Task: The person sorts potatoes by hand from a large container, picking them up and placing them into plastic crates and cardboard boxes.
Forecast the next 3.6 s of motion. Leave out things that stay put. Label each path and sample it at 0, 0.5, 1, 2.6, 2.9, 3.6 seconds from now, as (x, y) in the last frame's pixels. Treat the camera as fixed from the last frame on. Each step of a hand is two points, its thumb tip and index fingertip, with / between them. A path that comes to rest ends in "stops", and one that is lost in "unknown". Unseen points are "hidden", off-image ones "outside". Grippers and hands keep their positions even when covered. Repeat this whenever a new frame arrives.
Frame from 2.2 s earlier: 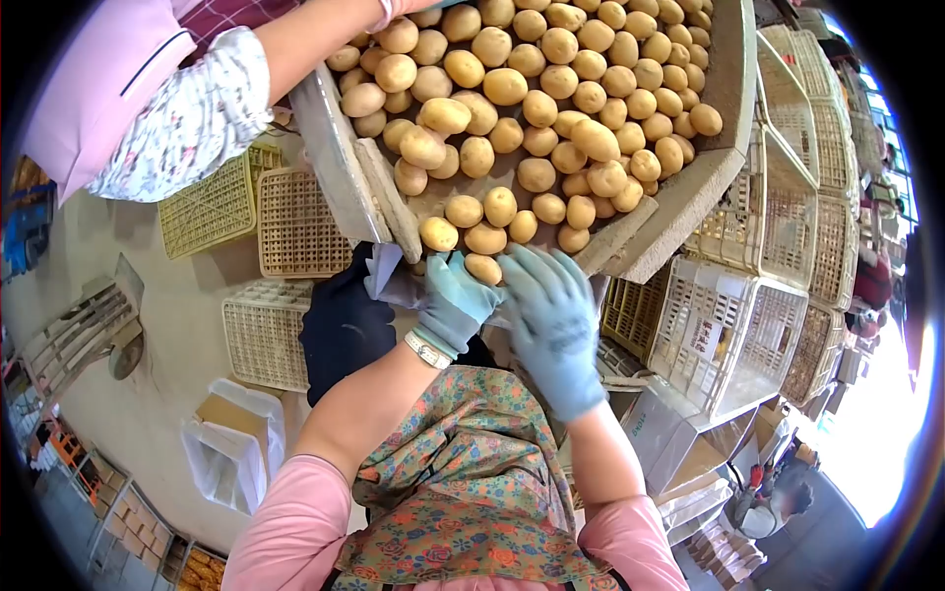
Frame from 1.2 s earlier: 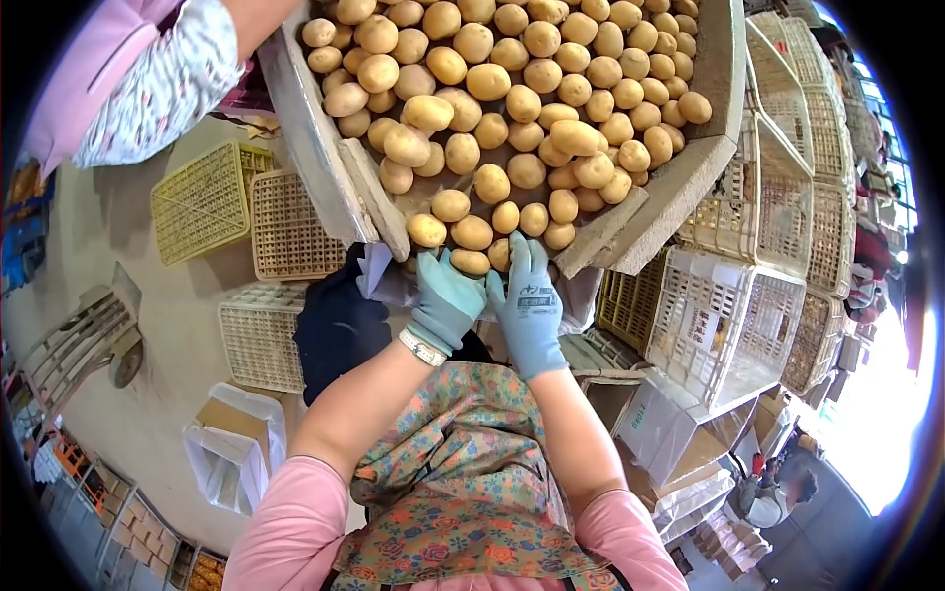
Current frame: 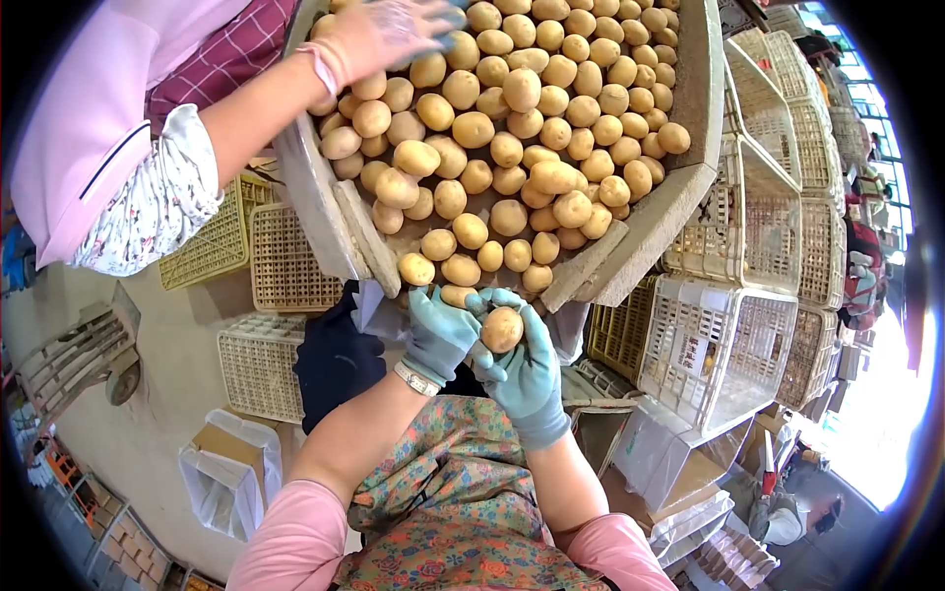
left hand: (419, 274)/(469, 268) (421, 266)/(465, 250) (426, 282)/(443, 254) (416, 267)/(463, 250) (433, 283)/(468, 255) (413, 265)/(466, 245)
right hand: (532, 304)/(500, 296) (583, 418)/(589, 419) (413, 295)/(403, 255) (550, 249)/(570, 210) (470, 291)/(468, 252) (498, 245)/(519, 214)

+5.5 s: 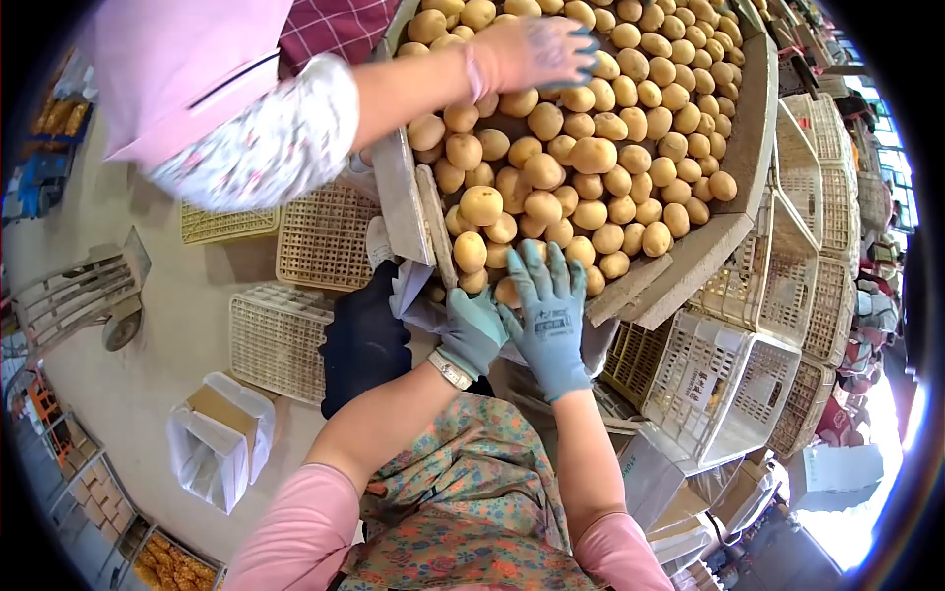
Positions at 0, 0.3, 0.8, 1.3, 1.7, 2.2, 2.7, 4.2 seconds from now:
large yellow potato: (481, 205) (481, 205) (481, 205) (505, 255) (528, 318) (532, 333) (712, 491) hidden
left hand: (478, 276)/(510, 257) (485, 285)/(511, 265) (472, 268)/(506, 257) (470, 265)/(511, 252) (476, 309)/(506, 283) (485, 273)/(522, 257) (475, 260)/(509, 249) (470, 267)/(505, 252)
right hand: (512, 302)/(515, 257) (492, 302)/(489, 258) (536, 240)/(559, 204) (494, 276)/(529, 236) (547, 323)/(510, 305) (562, 334)/(509, 323) (713, 487)/(708, 477) (534, 329)/(535, 302)

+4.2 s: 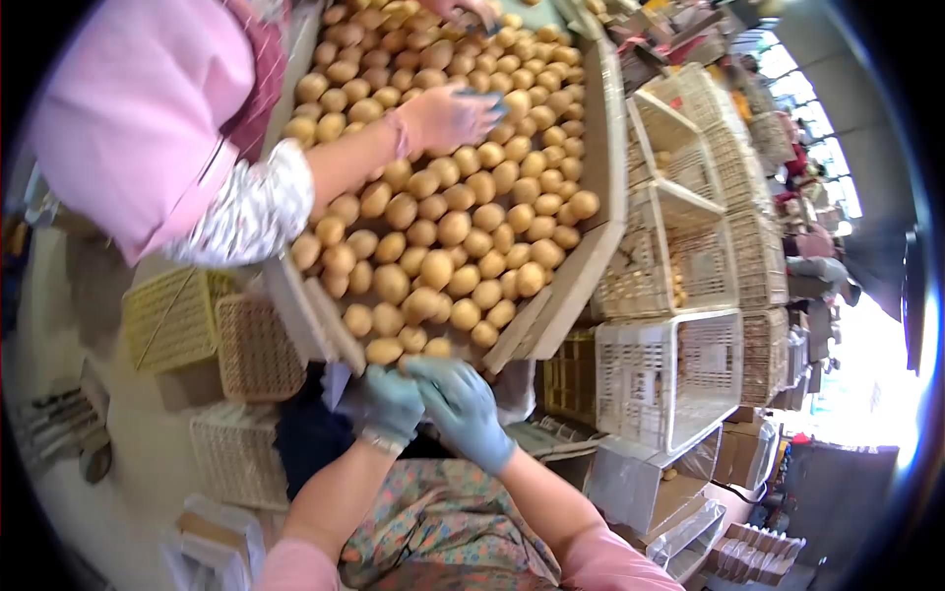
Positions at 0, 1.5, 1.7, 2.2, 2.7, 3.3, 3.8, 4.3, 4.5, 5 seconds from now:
oval yellow potato: hidden (429, 357) (442, 375) (648, 509) hidden hidden hidden hidden hidden hidden
round yellow potato: hidden hidden hidden hidden hidden hidden (451, 299) (451, 299) (451, 299) (461, 341)
left hand: (375, 351)/(402, 330) (379, 349)/(420, 337) (385, 347)/(424, 336) (399, 330)/(416, 318) (376, 336)/(407, 316) (376, 353)/(406, 331) (375, 356)/(408, 339) (375, 342)/(412, 324) stops
right hand: (427, 388)/(419, 366) (470, 346)/(431, 330) (477, 363)/(435, 360) (661, 513)/(651, 507) (640, 519)/(645, 510) (421, 372)/(427, 343) (408, 361)/(419, 334) (512, 341)/(503, 323) (547, 289)/(542, 255) (496, 334)/(465, 308)

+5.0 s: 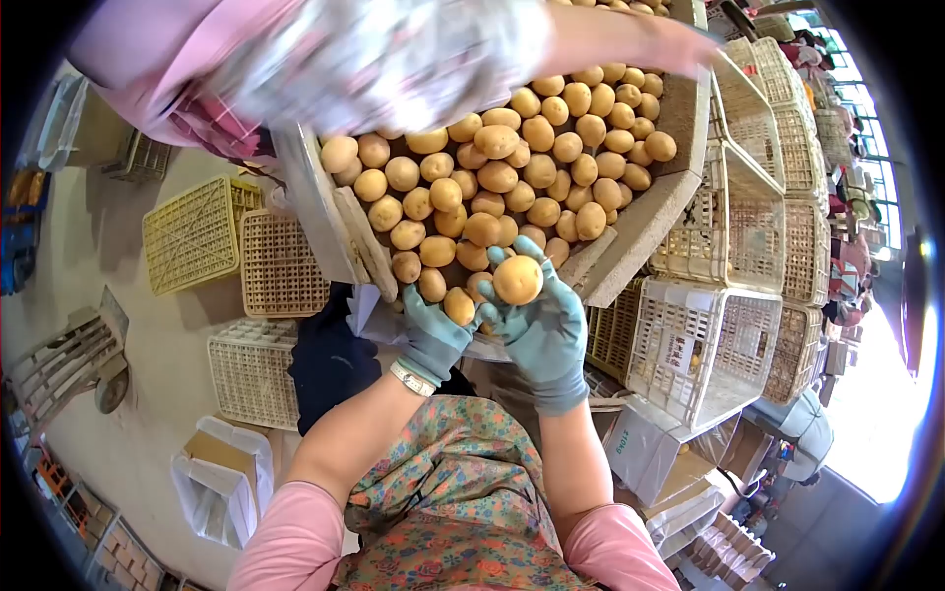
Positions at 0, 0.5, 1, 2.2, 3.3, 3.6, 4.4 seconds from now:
round yellow potato: (517, 279) (490, 347) hidden hidden hidden hidden hidden
round tan potato: hidden hidden hidden hidden (435, 293) (476, 328) hidden
left hand: (409, 268)/(453, 249) (419, 281)/(451, 271) (415, 270)/(450, 252) (415, 269)/(450, 252) (422, 268)/(446, 269) (415, 269)/(458, 260) (414, 267)/(464, 251)
right hand: (558, 276)/(524, 241) (485, 342)/(488, 322) (704, 465)/(705, 455) (498, 357)/(517, 325) (423, 313)/(439, 265) (484, 300)/(462, 298) (436, 271)/(423, 239)

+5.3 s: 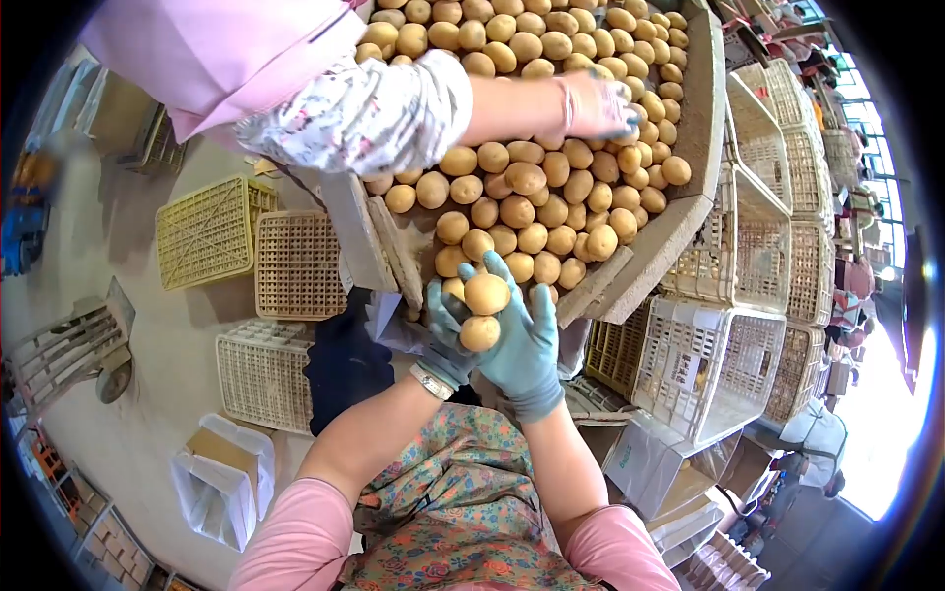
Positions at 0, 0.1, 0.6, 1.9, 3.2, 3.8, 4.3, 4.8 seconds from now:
pair of yellow potatoes: (483, 312) (476, 312) (485, 394) hidden hidden hidden hidden hidden
left hand: (464, 266)/(497, 254) (473, 265)/(505, 251) (461, 279)/(496, 264) (428, 281)/(465, 268) (434, 285)/(466, 268) (428, 290)/(458, 277) (434, 293)/(468, 275) (433, 285)/(469, 268)
right hand: (540, 286)/(485, 257) (533, 288)/(480, 263) (511, 370)/(478, 355) (501, 285)/(500, 242) (577, 442)/(587, 425) (492, 300)/(502, 259) (489, 314)/(483, 288) (527, 232)/(523, 220)

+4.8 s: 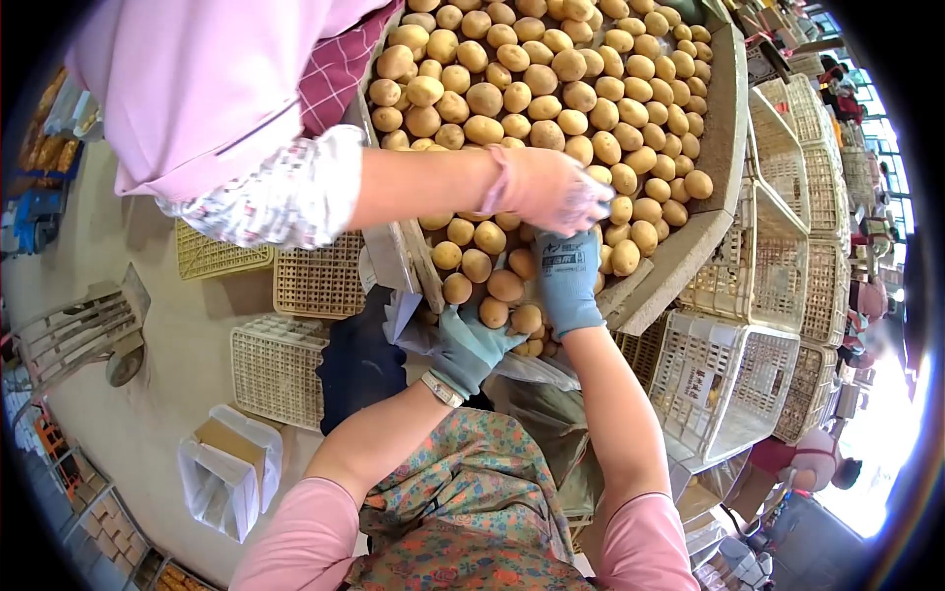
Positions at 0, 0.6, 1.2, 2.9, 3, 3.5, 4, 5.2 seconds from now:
oblong tan potato: hidden (531, 243) (528, 328) hidden hidden hidden hidden hidden
left hand: (454, 289)/(491, 273) (460, 289)/(503, 277) (459, 292)/(506, 287) (461, 295)/(490, 275) (457, 291)/(485, 275) (449, 295)/(491, 277) (456, 294)/(496, 279) (450, 292)/(483, 279)
right hand: (550, 240)/(546, 228) (528, 262)/(542, 226) (559, 327)/(521, 319) (475, 294)/(468, 255) (520, 300)/(514, 268) (493, 298)/(490, 270) (468, 303)/(473, 270) (514, 229)/(509, 199)

